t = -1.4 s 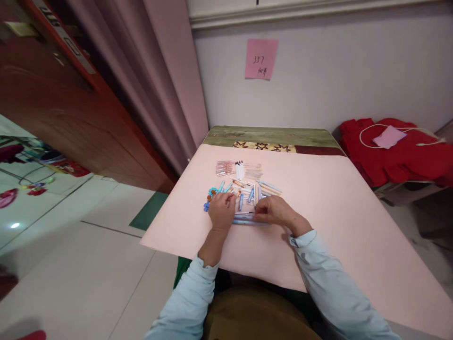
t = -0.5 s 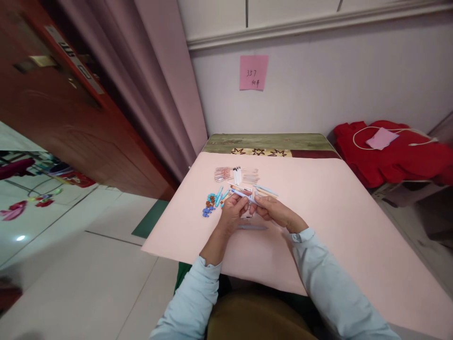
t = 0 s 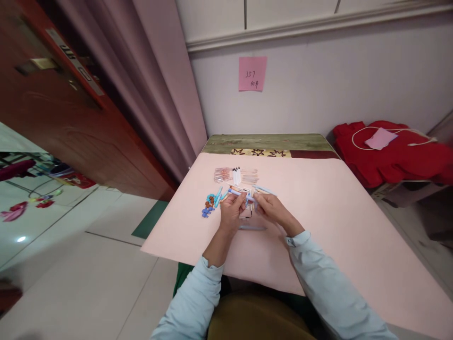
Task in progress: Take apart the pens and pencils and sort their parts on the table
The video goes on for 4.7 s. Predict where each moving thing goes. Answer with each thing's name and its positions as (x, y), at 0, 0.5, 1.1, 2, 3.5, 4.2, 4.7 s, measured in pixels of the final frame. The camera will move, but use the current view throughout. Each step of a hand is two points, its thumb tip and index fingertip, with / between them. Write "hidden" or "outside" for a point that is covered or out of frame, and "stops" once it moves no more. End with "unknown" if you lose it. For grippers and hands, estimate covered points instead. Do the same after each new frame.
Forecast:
light blue pen (barrel): (250, 198) (250, 198) (251, 200) (261, 202) hidden hidden hidden
periwinkle pen (barrel): (251, 228) (251, 228) (251, 228) (251, 228) (246, 228) (244, 209) (247, 208)
blue pen grip section: (235, 192) (236, 192) (235, 193) (227, 198) hidden hidden hidden
periwinkle pen grip section: hidden hidden hidden hidden (230, 226) (231, 189) (232, 188)
left hand: (246, 193)/(244, 200) (247, 192)/(245, 199) (245, 193)/(244, 199) (233, 203)/(232, 204) (224, 215)/(222, 218) (239, 197)/(242, 198) (240, 198)/(244, 199)
right hand: (252, 197)/(254, 209) (252, 198)/(254, 208) (251, 201)/(256, 208) (256, 204)/(257, 204) (252, 226)/(253, 225) (242, 206)/(241, 215) (245, 204)/(248, 221)

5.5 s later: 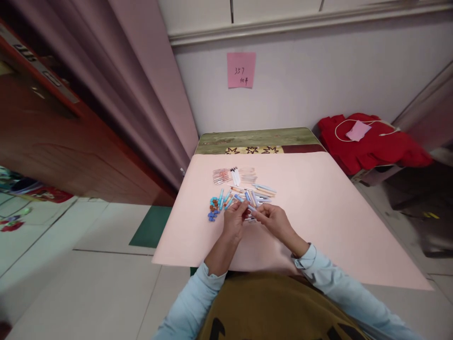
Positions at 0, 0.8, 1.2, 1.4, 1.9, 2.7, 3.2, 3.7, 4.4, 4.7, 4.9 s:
periwinkle pen (barrel): (256, 211) (258, 214) (267, 207) (266, 204) (266, 202) (276, 194) hidden hidden hidden hidden hidden
periwinkle pen grip section: (239, 198) (237, 200) (238, 203) (239, 202) (238, 200) (232, 194) (230, 206) hidden hidden hidden hidden
thin white pen refill: hidden hidden (249, 207) (249, 205) (249, 204) (254, 191) hidden hidden hidden hidden hidden
left hand: (250, 201)/(249, 206) (245, 201)/(245, 205) (240, 205)/(241, 206) (239, 206)/(240, 203) (241, 206)/(238, 190) (236, 202)/(231, 197) (230, 210)/(228, 204) (231, 215)/(231, 208) (244, 214)/(243, 214) (239, 212)/(237, 207) (231, 211)/(231, 207)
right hand: (252, 212)/(257, 217) (254, 216)/(262, 217) (265, 209)/(265, 207) (266, 207)/(263, 203) (264, 204)/(263, 202) (273, 195)/(274, 193) (252, 211)/(256, 215) (265, 209)/(267, 206) (264, 214)/(264, 210) (263, 212)/(263, 211) (258, 208)/(259, 206)

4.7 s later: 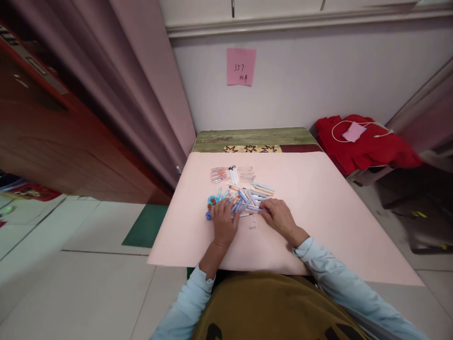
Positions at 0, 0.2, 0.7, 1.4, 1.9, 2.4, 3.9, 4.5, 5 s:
left hand: (238, 211)/(235, 206) (230, 210)/(230, 206) (249, 219)/(242, 201) (251, 224)/(252, 213) (251, 225)/(251, 212) (255, 227)/(251, 210) (254, 231)/(251, 206) (254, 223)/(251, 205) (254, 223)/(250, 208)
right hand: (261, 211)/(262, 210) (257, 207)/(258, 205) (261, 203)/(260, 202) (263, 189)/(263, 184) (265, 191)/(261, 190) (253, 202)/(256, 191) (252, 197)/(249, 189) (263, 191)/(259, 185) (254, 200)/(254, 195)

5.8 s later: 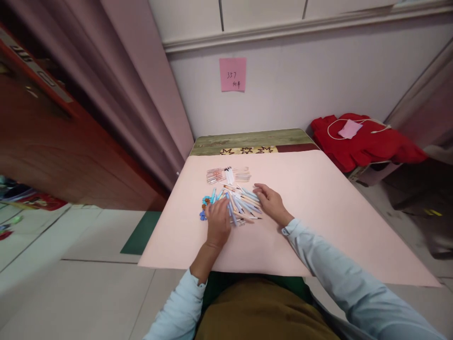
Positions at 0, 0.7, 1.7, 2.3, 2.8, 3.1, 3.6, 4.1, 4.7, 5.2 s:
left hand: (227, 210)/(230, 201) (206, 206)/(208, 199) (230, 187)/(225, 188) (195, 201)/(198, 196) (192, 208)/(193, 203) (196, 209)/(194, 205) (218, 201)/(219, 194) (247, 204)/(244, 193) (225, 189)/(229, 191) (244, 197)/(246, 190)
right hand: (260, 191)/(256, 185) (260, 194)/(257, 193) (256, 195)/(254, 195) (260, 193)/(260, 196) (262, 193)/(260, 194) (262, 193)/(260, 191) (261, 195)/(258, 188) (260, 194)/(259, 193) (259, 193)/(255, 194) (258, 193)/(254, 189)

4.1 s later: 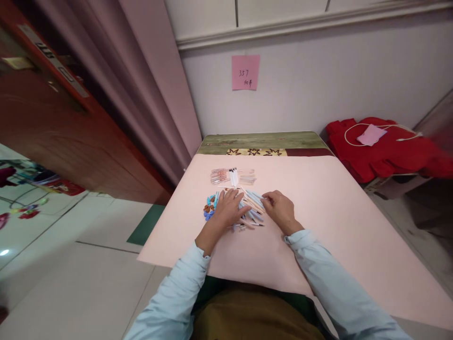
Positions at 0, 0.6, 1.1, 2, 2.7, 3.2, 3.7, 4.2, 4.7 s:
left hand: (249, 208)/(247, 197) (228, 191)/(232, 193) (247, 201)/(249, 193) (245, 197)/(245, 192) (221, 189)/(224, 187) (221, 191)/(223, 192) (227, 188)/(230, 187) (243, 189)/(244, 187) (242, 188)/(242, 188)
right hand: (264, 199)/(263, 198) (263, 198)/(259, 198) (262, 198)/(258, 193) (267, 195)/(263, 191) (260, 193)/(259, 188) (258, 195)/(255, 195) (261, 192)/(257, 188) (255, 195)/(255, 186) (257, 194)/(257, 189)

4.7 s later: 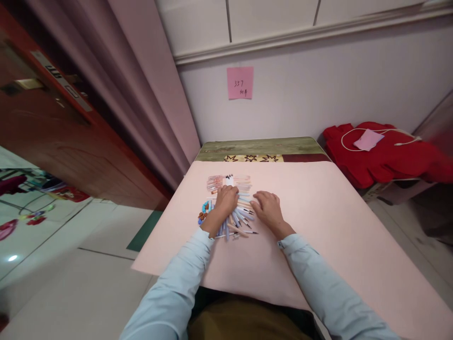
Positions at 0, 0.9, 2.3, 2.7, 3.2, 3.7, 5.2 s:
left hand: (237, 196)/(238, 195) (205, 212)/(209, 211) (212, 226)/(200, 210) (229, 173)/(233, 184) (235, 144)/(249, 175) (239, 145)/(251, 177) (233, 238)/(229, 224)
right hand: (252, 201)/(252, 197) (261, 197)/(259, 196) (252, 220)/(256, 218) (253, 174)/(258, 193) (268, 144)/(262, 176) (272, 145)/(267, 177) (252, 214)/(257, 217)

